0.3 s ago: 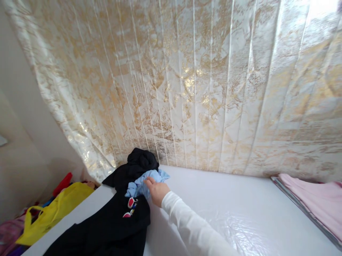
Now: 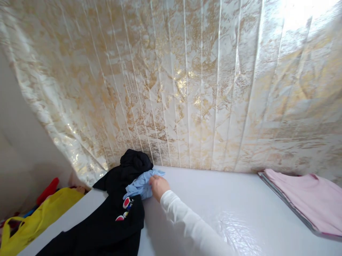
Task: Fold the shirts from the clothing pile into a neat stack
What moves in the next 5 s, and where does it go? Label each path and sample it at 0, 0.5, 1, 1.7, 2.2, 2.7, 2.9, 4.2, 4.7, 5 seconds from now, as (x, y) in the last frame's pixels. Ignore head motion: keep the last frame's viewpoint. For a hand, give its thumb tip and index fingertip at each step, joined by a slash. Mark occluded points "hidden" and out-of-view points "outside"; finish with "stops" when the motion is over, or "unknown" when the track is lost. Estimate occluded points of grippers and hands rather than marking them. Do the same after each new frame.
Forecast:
light blue T-shirt: (143, 184) (221, 236) (210, 236) (206, 226) (203, 231) (200, 235) (202, 235) (211, 219) (215, 210) (213, 206)
right hand: (147, 185)/(148, 182) (214, 182)/(216, 187) (230, 222)/(224, 212) (220, 206)/(224, 211) (240, 189)/(232, 183) (221, 232)/(213, 220) (228, 228)/(220, 225) (233, 205)/(228, 200) (232, 195)/(234, 198) (237, 194)/(236, 198)

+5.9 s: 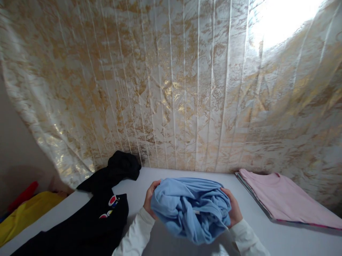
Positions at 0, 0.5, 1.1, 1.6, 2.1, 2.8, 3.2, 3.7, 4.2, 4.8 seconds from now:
light blue T-shirt: (191, 208) (185, 217) (186, 205) (187, 197) (195, 210) (192, 231) (191, 227) (186, 220) (190, 214) (201, 226)
right hand: (218, 189)/(212, 193) (205, 204)/(200, 199) (215, 200)/(208, 194) (219, 183)/(217, 187) (227, 183)/(225, 187) (208, 212)/(202, 215) (211, 211)/(206, 215) (198, 203)/(198, 204) (224, 181)/(232, 190) (239, 177)/(240, 175)

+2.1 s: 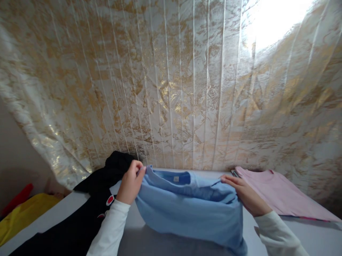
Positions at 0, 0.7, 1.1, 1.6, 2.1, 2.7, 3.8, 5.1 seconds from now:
light blue T-shirt: (191, 208) (189, 229) (188, 224) (183, 217) (187, 212) (197, 223) (193, 210) (179, 214)
left hand: (144, 171)/(142, 172) (183, 193)/(184, 197) (178, 175)/(178, 182) (181, 174)/(180, 182) (176, 178)/(175, 184) (166, 193)/(167, 188) (185, 201)/(183, 201) (143, 192)/(133, 204)
right hand: (222, 180)/(221, 184) (205, 209)/(199, 212) (207, 209)/(203, 212) (194, 201)/(195, 202) (219, 178)/(227, 187) (233, 174)/(234, 173) (196, 186)/(197, 183) (200, 202)/(198, 194)

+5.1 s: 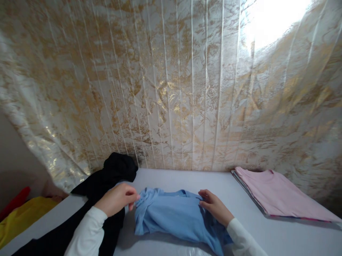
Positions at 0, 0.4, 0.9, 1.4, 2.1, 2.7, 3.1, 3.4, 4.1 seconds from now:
light blue T-shirt: (179, 215) (178, 224) (183, 224) (186, 220) (185, 225) (182, 224) (184, 220) (185, 206) (173, 192)
left hand: (142, 194)/(132, 206) (116, 216)/(114, 220) (160, 202)/(161, 199) (163, 198)/(161, 201) (158, 217)/(162, 217) (157, 202)/(154, 202) (158, 194)/(153, 194) (148, 168)/(146, 177) (143, 149)/(141, 151)
right hand: (200, 203)/(198, 195) (220, 213)/(206, 193) (214, 204)/(211, 200) (223, 205)/(221, 209) (214, 209)/(209, 209) (215, 211)/(212, 211) (217, 193)/(219, 196) (223, 176)/(220, 175) (233, 142)/(235, 154)

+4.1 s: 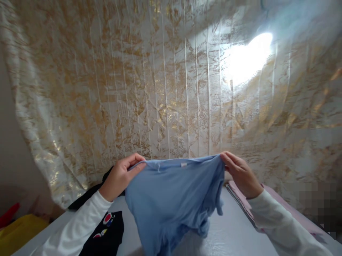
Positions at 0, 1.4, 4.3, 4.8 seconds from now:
light blue T-shirt: (172, 199) (189, 226) (188, 218) (189, 205)
left hand: (149, 163)/(147, 165) (184, 191)/(190, 197) (143, 230)/(145, 216) (142, 212)/(141, 211)
right hand: (217, 158)/(221, 168) (190, 187)/(191, 190) unknown

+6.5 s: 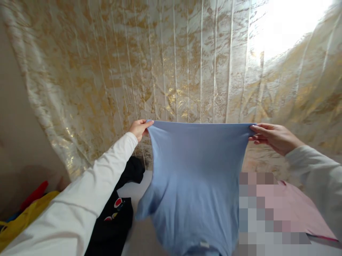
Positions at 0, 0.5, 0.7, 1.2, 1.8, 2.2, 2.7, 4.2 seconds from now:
light blue T-shirt: (196, 183) (198, 204) (197, 208) (196, 214) (194, 216) (190, 208) stops
left hand: (158, 119)/(152, 122) (158, 212)/(157, 207) unknown

